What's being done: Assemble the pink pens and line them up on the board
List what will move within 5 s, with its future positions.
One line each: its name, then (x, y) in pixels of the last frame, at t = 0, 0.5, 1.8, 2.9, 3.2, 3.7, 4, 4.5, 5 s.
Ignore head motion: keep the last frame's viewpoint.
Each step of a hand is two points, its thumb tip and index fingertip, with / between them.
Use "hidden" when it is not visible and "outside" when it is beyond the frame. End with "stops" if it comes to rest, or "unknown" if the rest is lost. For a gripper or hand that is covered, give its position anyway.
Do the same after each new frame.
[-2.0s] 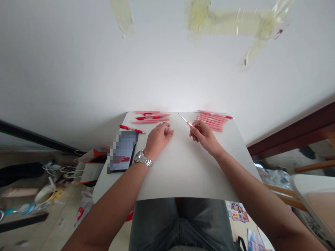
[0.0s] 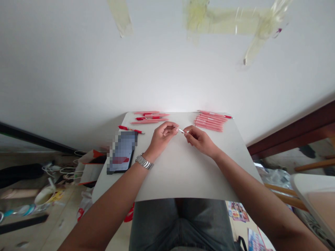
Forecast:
left hand: (179, 130)/(177, 127) (172, 124)/(171, 123) (167, 126)/(166, 123) (167, 130)/(166, 129) (167, 130)/(166, 128) (165, 126)/(167, 124) (174, 127)/(174, 126) (180, 131)/(178, 129) (181, 132)/(180, 131)

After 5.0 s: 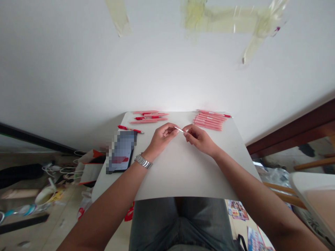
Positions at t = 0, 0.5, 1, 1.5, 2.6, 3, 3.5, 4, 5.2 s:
white ink refill: (180, 130) (178, 128) (174, 126) (173, 129) (180, 134) (178, 133) (175, 135) (172, 133) (171, 133)
left hand: (180, 131)/(179, 131) (177, 129)/(176, 129) (168, 123)/(168, 124) (168, 123)/(167, 125) (181, 131)/(178, 131) (179, 131)/(175, 130) (176, 133)/(174, 130) (176, 135)/(175, 132) (173, 132)/(173, 130)
right hand: (185, 134)/(183, 132) (186, 133)/(183, 132) (186, 132)/(183, 132) (185, 133)/(183, 134) (182, 138)/(184, 141) (182, 137)/(185, 140) (183, 135)/(185, 139) stops

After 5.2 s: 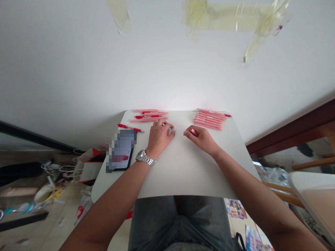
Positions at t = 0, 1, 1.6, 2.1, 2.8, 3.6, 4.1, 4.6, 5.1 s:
pink pen barrel: (192, 131) (192, 131) (192, 131) (189, 134) (188, 137) (186, 129) stops
left hand: (173, 131)/(173, 129) (173, 131)/(173, 126) (173, 130)/(173, 125) (181, 133)/(181, 131) (185, 136)/(185, 135) (176, 128)/(176, 127) (175, 128)/(176, 128) (176, 130)/(177, 127) (176, 131)/(178, 129)
right hand: (185, 133)/(186, 136) (185, 133)/(186, 136) (185, 132)/(185, 136) (184, 136)/(181, 133) (185, 140)/(185, 142) (187, 133)/(184, 129) (189, 130)/(187, 130) stops

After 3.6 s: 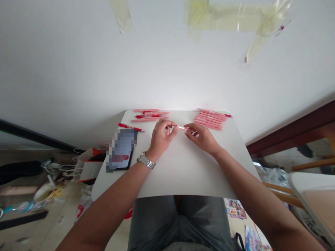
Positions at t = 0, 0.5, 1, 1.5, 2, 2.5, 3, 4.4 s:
left hand: (176, 128)/(176, 127) (176, 128)/(176, 127) (176, 130)/(178, 127) (176, 131)/(178, 129) (176, 133)/(177, 130) (176, 133)/(177, 132) (176, 133)/(177, 131) (172, 134)/(173, 133)
right hand: (187, 133)/(185, 129) (189, 130)/(187, 130) (189, 130)/(188, 129) (189, 131)/(188, 130) (189, 132)/(188, 131) (189, 130)/(188, 129) (189, 130)/(188, 129) (192, 129)/(192, 128)

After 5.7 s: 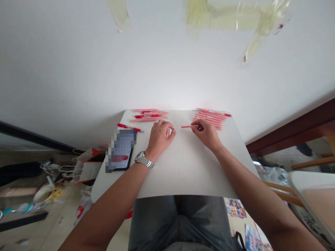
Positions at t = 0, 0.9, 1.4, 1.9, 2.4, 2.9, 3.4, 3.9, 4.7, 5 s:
pink pen barrel: (189, 126) (187, 128) (185, 133) (189, 131) stops
left hand: (173, 131)/(173, 130) (177, 131)/(178, 129) (179, 132)/(181, 130) (170, 127)/(171, 125) (169, 128)/(171, 127) (170, 128)/(170, 128) (171, 126)/(169, 130) (171, 128)/(169, 131) (175, 130)/(175, 130) (175, 130)/(175, 130)
right hand: (193, 127)/(192, 126) (188, 128)/(189, 127) (185, 134)/(186, 134) (190, 132)/(193, 133) (191, 130)/(194, 132) (191, 128)/(194, 131) (186, 137)/(188, 140) (186, 136)/(188, 140) (191, 132)/(193, 131) (191, 132)/(194, 132)

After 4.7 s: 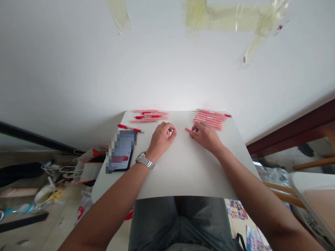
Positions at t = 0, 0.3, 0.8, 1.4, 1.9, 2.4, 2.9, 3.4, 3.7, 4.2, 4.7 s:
right hand: (191, 133)/(193, 132) (192, 133)/(194, 133) (193, 130)/(194, 131) (191, 130)/(193, 130) (191, 130)/(193, 130) (191, 130)/(193, 130) (189, 131)/(190, 131) (188, 132)/(188, 132) (188, 132)/(188, 131) (190, 127)/(191, 128) (190, 126)/(192, 127)

